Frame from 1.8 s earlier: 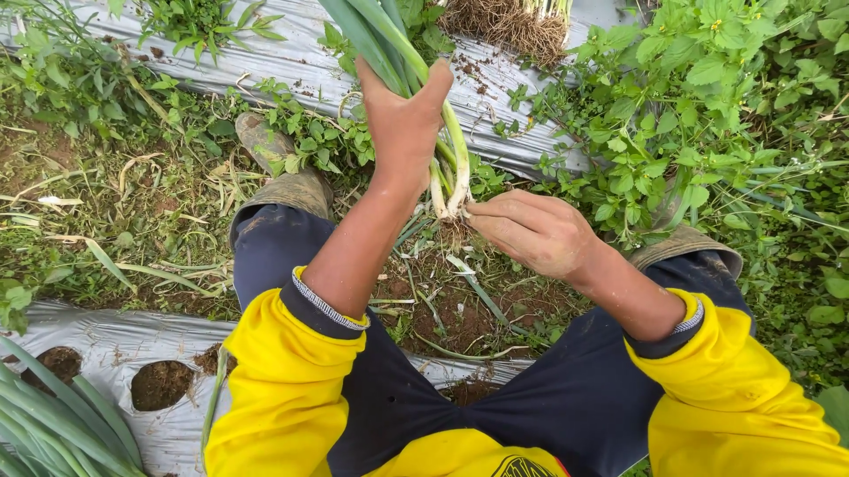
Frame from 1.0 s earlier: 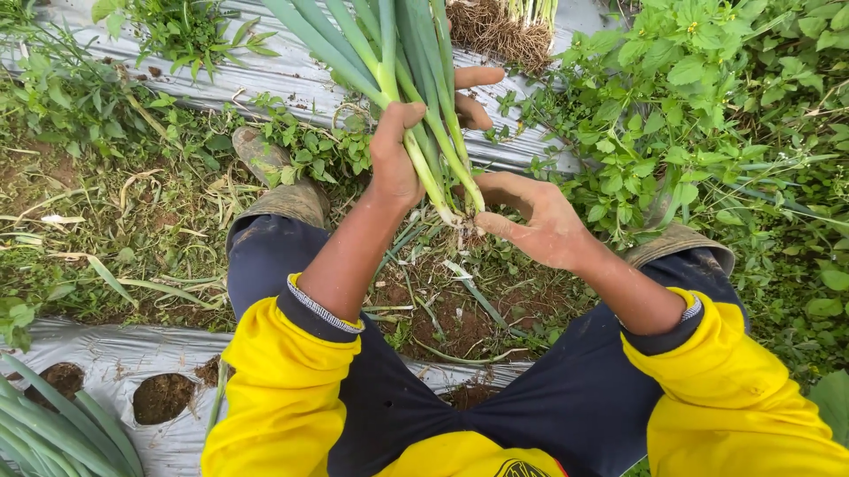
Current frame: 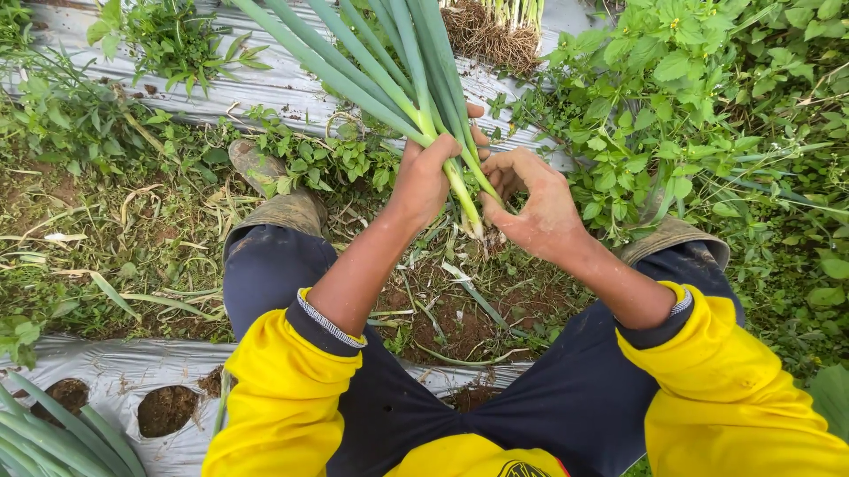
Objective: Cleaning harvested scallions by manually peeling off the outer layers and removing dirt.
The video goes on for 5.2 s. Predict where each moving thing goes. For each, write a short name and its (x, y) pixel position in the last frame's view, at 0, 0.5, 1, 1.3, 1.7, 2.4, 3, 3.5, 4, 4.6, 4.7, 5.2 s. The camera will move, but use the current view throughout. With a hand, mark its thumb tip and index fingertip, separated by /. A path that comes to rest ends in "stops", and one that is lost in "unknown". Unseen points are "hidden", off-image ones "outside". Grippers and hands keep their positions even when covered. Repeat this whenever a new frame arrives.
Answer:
bunch of green scallions: (427, 113) (451, 113) (443, 119) (477, 125) (473, 122) (458, 122) (442, 123) (449, 116) (455, 125) (448, 123) (453, 123) (455, 129)
left hand: (457, 147)/(472, 110) (511, 147)/(465, 102) (481, 148)/(463, 138) (493, 166)/(464, 116) (483, 164)/(455, 109) (476, 154)/(447, 119) (502, 144)/(439, 110) (485, 137)/(453, 112) (479, 168)/(467, 97) (496, 150)/(432, 84) (498, 154)/(432, 85) (513, 159)/(457, 108)
right hand: (482, 193)/(485, 170) (492, 182)/(496, 169) (488, 184)/(496, 150) (507, 169)/(500, 150) (542, 169)/(530, 153) (597, 134)/(550, 120) (519, 159)/(515, 131) (499, 199)/(502, 177) (485, 222)/(476, 208) (506, 186)/(503, 174) (502, 194)/(501, 179) (491, 195)/(505, 191)

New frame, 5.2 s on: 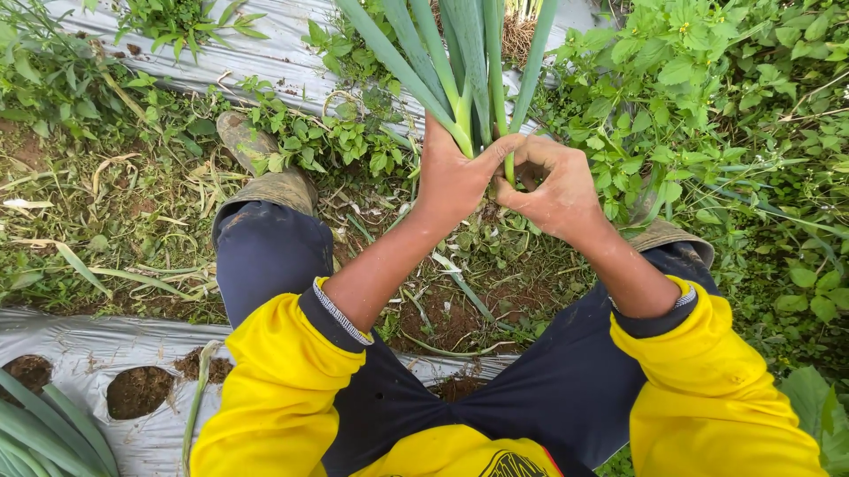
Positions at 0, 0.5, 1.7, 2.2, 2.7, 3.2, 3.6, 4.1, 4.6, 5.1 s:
bunch of green scallions: (467, 109) (430, 96) (410, 76) (393, 74) (371, 69) (385, 106) (396, 133) (383, 130) (308, 138) (371, 130)
left hand: (525, 142)/(471, 87) (489, 115)/(436, 82) (457, 110)/(401, 65) (431, 80)/(389, 54) (399, 48)/(360, 30) (432, 112)/(391, 78) (457, 152)/(397, 107) (457, 154)/(385, 101) (383, 132)/(318, 92) (443, 160)/(403, 109)
right hand: (498, 179)/(512, 176) (499, 185)/(513, 145) (474, 190)/(464, 190) (499, 235)/(484, 233) (512, 275)/(508, 272) (494, 213)/(496, 188) (471, 222)/(474, 207) (488, 198)/(484, 196) (528, 145)/(531, 143) (497, 213)/(489, 200)

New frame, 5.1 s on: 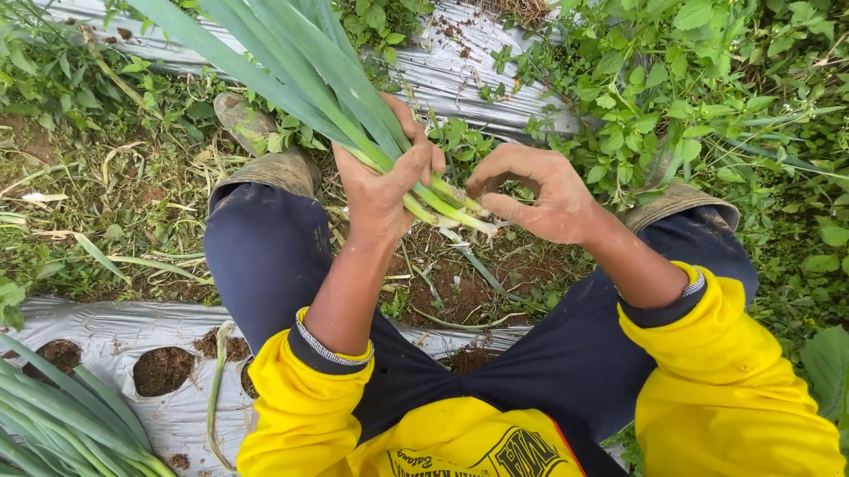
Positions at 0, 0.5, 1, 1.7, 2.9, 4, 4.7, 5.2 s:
bunch of green scallions: (348, 119) (383, 121) (407, 126) (403, 125) (415, 128) (377, 112) (379, 117) (335, 119)
left hand: (426, 148)/(380, 95) (434, 159)/(409, 99) (446, 158)/(428, 105) (456, 153)/(407, 95) (471, 158)/(407, 103) (445, 141)/(394, 97) (442, 137)/(393, 98) (403, 123)/(375, 98)
right hand: (486, 200)/(477, 187) (459, 206)/(462, 192) (464, 189)/(475, 171) (478, 169)/(479, 167) (481, 163)/(480, 171) (489, 169)/(489, 143) (472, 177)/(474, 168) (524, 125)/(520, 129)

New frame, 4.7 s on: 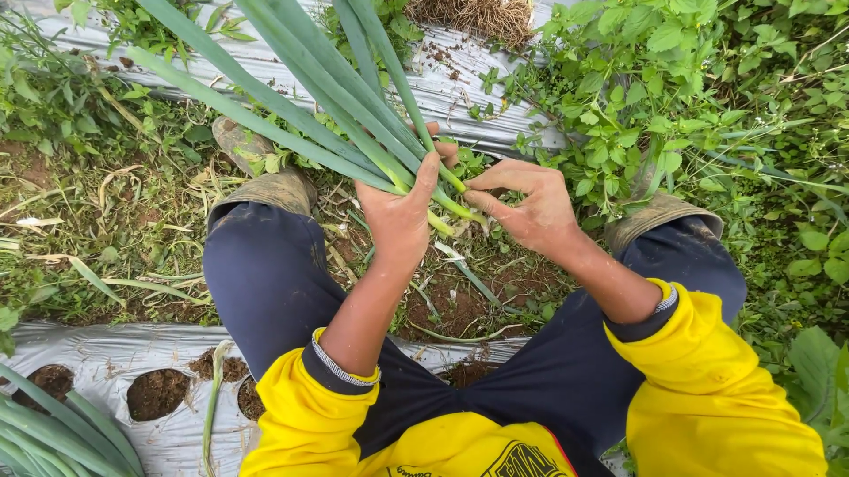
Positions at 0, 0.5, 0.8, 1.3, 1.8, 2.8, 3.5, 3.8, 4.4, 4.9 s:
bunch of green scallions: (374, 139) (332, 143) (321, 144) (364, 143) (364, 139) (370, 147) (342, 152) (329, 154) (299, 147) (356, 139)
left hand: (436, 157)/(388, 121) (397, 145)/(370, 122) (391, 156)/(361, 122) (433, 174)/(417, 140) (420, 152)/(385, 127) (451, 173)/(354, 127) (416, 162)/(319, 139) (402, 156)/(332, 123) (363, 146)/(306, 116) (427, 165)/(381, 102)
right hand: (467, 195)/(468, 185) (517, 143)/(513, 147) (548, 116)/(548, 106) (480, 232)/(473, 210) (474, 200)/(474, 199) (478, 190)/(480, 180) (489, 184)/(491, 173) (490, 182)/(494, 173) (547, 165)/(545, 157) (490, 209)/(482, 192)

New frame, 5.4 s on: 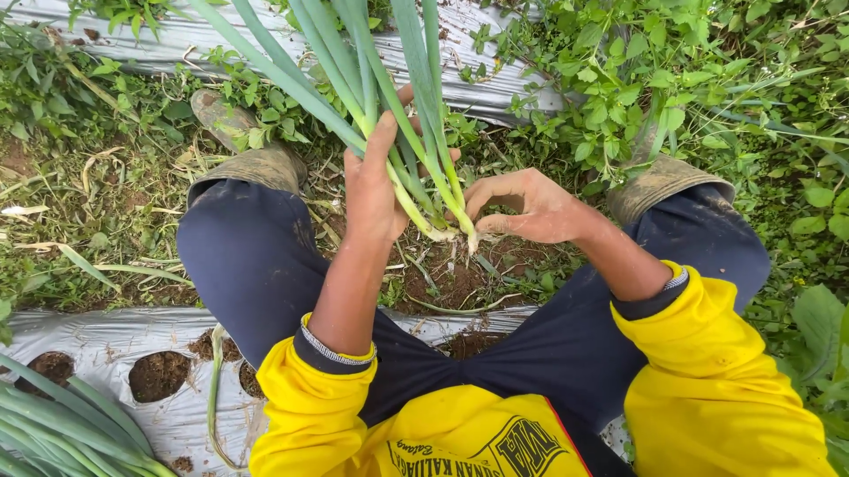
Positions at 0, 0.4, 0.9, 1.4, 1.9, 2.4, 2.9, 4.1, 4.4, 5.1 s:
bunch of green scallions: (387, 119) (399, 126) (420, 148) (381, 154) (323, 136) (325, 122) (302, 130) (408, 111) (422, 119) (421, 124)
left hand: (391, 117)/(408, 91) (386, 125)/(426, 113) (386, 174)/(462, 117) (346, 215)/(439, 117) (336, 206)/(361, 104) (350, 134)/(350, 90) (346, 119)/(327, 103) (463, 143)/(392, 108) (471, 152)/(404, 125) (457, 161)/(401, 124)
right hand: (480, 226)/(472, 223) (473, 230)/(454, 229) (476, 270)/(466, 271) (463, 243)/(458, 253) (481, 160)/(476, 150) (489, 208)/(483, 205) (517, 147)/(520, 125) (462, 183)/(472, 153) (466, 172)/(477, 153) (477, 168)/(483, 152)

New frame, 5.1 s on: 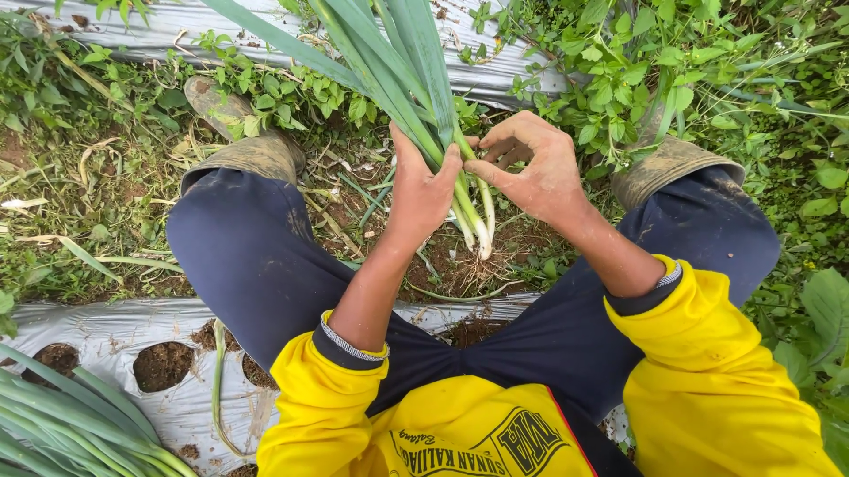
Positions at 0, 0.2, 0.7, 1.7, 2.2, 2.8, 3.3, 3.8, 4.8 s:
bunch of green scallions: (418, 113) (424, 114) (417, 110) (418, 116) (409, 119) (376, 114) (350, 103) (361, 103) (332, 106)
left hand: (455, 151)/(397, 113) (455, 156)/(423, 113) (448, 143)/(388, 104) (449, 153)/(423, 109) (438, 147)/(420, 112) (419, 142)/(383, 95) (404, 139)/(352, 96) (420, 140)/(366, 94) (382, 128)/(340, 104)
right hand: (475, 158)/(482, 142) (470, 156)/(481, 146) (470, 177)/(474, 172) (484, 186)/(477, 201) (491, 196)/(478, 200) (493, 175)/(485, 174) (480, 175)/(475, 162) (480, 175)/(473, 177) (478, 191)/(471, 191)

